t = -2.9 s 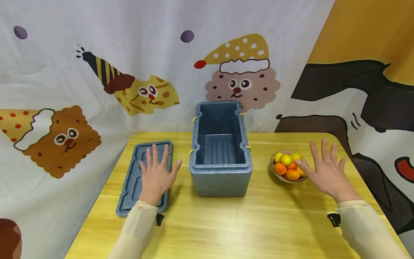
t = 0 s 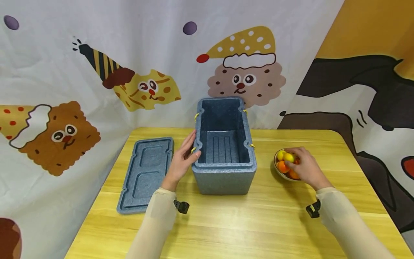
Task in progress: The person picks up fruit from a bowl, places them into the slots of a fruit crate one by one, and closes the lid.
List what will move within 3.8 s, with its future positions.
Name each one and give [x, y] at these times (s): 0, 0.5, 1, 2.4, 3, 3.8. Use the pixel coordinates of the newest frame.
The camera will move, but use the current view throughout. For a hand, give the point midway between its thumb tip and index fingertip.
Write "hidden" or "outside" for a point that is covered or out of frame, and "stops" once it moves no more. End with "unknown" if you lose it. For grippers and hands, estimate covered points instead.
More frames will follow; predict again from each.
small yellow lemon: [289, 158] [291, 157] [296, 146] [242, 110] [228, 103] [223, 105]
right hand: [287, 156] [290, 156] [295, 143] [240, 109] [226, 104] [221, 106]

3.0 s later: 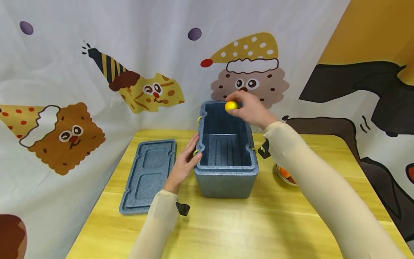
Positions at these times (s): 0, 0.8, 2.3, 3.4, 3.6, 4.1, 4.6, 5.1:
small yellow lemon: [231, 106] [225, 110] [213, 147] stops
right hand: [229, 107] [223, 109] [221, 111] [249, 106] [259, 109] [273, 119] [287, 132] [298, 145]

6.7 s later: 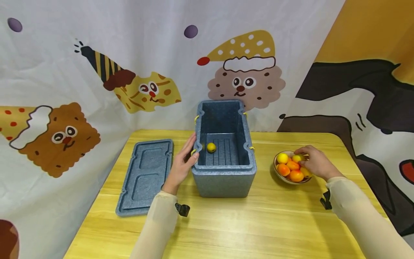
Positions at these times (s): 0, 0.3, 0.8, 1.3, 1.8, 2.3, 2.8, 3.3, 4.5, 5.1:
small yellow lemon: [297, 158] [297, 158] [297, 158] [296, 156] [296, 142] [283, 128] [265, 111] [247, 98] [224, 105] [223, 109]
right hand: [299, 159] [299, 158] [299, 158] [298, 155] [299, 142] [285, 126] [266, 109] [248, 97] [224, 102] [223, 105]

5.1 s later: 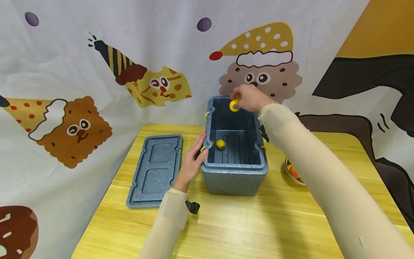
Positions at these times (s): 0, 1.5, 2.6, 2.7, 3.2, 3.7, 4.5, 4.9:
small yellow lemon: [235, 106] [232, 134] stops
right hand: [234, 102] [261, 102] [299, 124] [304, 128] [318, 146] [322, 162] [319, 173] [319, 173]

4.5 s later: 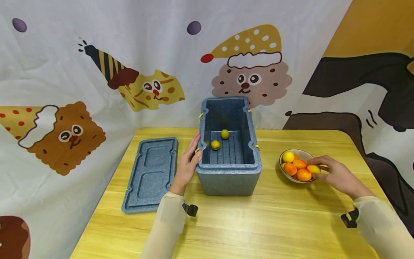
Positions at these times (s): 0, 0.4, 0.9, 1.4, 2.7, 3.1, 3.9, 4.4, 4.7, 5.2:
small yellow lemon: [314, 170] [312, 170] [312, 170] [313, 169] [309, 135] [290, 119] [257, 99] [234, 97] [228, 99] [220, 104]
right hand: [312, 170] [311, 171] [312, 171] [312, 169] [306, 134] [287, 119] [257, 98] [237, 97] [231, 97] [227, 103]

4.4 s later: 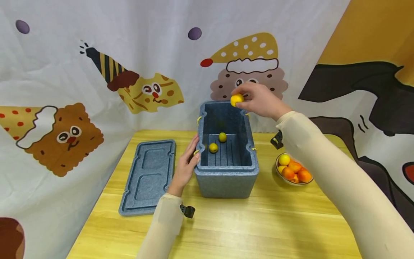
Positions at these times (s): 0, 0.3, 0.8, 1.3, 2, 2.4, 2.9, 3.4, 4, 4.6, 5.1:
small yellow lemon: [237, 100] [231, 102] [221, 107] [222, 111] [233, 137] stops
right hand: [236, 101] [230, 101] [226, 106] [226, 111] [228, 113] [233, 109] [250, 112] [261, 118] [286, 134] [300, 148] [301, 158]

